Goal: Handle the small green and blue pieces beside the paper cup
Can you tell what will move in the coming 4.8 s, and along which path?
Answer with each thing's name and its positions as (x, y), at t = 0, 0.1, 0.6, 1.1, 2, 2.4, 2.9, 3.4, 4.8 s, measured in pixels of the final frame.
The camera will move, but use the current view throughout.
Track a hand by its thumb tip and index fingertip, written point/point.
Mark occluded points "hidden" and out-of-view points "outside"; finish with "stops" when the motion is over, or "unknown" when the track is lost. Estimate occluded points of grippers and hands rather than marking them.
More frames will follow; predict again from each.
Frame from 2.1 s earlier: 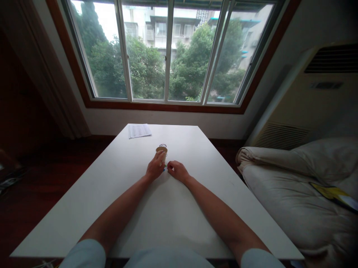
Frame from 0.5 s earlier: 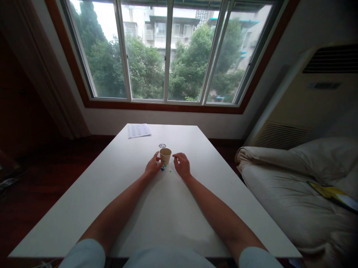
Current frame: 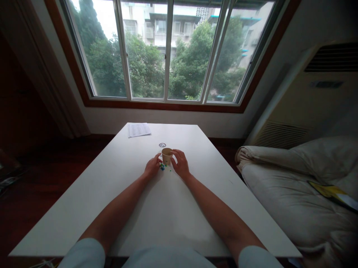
left hand: (159, 161)/(162, 154) (159, 161)/(163, 157) (159, 163)/(163, 162) (157, 160)/(159, 159) (158, 164)/(160, 165) (159, 164)/(161, 165) (159, 164)/(161, 165) (159, 163)/(161, 165) (164, 165)/(165, 164)
right hand: (173, 158)/(171, 152) (175, 158)/(173, 153) (173, 160)/(171, 156) (169, 167)/(167, 165) (166, 166)/(165, 165) (165, 166)/(165, 167) (166, 165)/(165, 166) (166, 162)/(166, 164) (169, 151)/(167, 148)

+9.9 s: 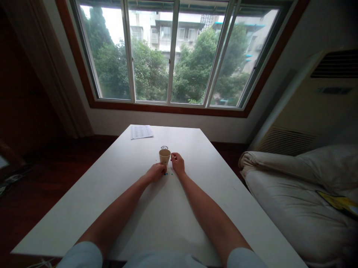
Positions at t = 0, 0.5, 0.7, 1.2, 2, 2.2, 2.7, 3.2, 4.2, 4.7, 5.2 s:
left hand: (163, 172)/(166, 174) (163, 172)/(167, 173) (164, 169)/(168, 170) (164, 156)/(166, 157) (158, 154)/(160, 153) (156, 157)/(156, 153) (158, 164)/(158, 165) (161, 171)/(163, 170) (160, 174)/(162, 175) stops
right hand: (173, 156)/(171, 155) (173, 155)/(171, 155) (173, 155)/(170, 155) (173, 154)/(170, 155) (170, 161)/(170, 164) (168, 164)/(168, 167) (164, 176)/(163, 172) (169, 173)/(167, 174) (170, 169)/(169, 170) (169, 171)/(169, 171) (169, 172)/(167, 170)

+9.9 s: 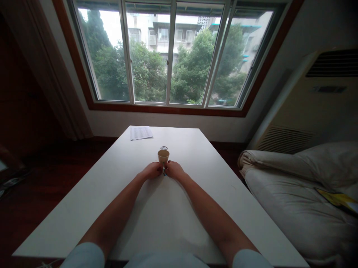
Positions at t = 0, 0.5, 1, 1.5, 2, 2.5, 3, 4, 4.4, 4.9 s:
right hand: (167, 170)/(167, 169) (166, 170)/(165, 170) (168, 169)/(166, 171) (168, 169)/(167, 170) (169, 168)/(167, 169) (169, 166)/(168, 166) (169, 167)/(167, 167) (175, 159)/(172, 159) (175, 152)/(172, 152) (168, 156)/(164, 156)

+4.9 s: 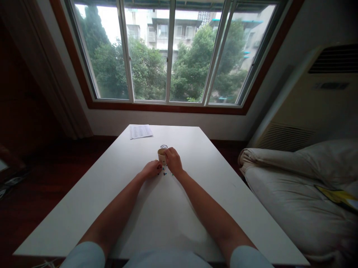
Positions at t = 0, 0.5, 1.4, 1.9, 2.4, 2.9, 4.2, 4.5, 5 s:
left hand: (160, 169)/(161, 169) (161, 169)/(161, 170) (163, 168)/(163, 168) (160, 163)/(160, 164) (158, 163)/(159, 157) stops
right hand: (168, 154)/(164, 154) (170, 155)/(166, 154) (172, 156)/(169, 155) (171, 169)/(170, 167) (175, 167)/(170, 166) (173, 167)/(167, 165) (172, 169)/(171, 168) (171, 171)/(169, 169) (170, 169)/(168, 166)

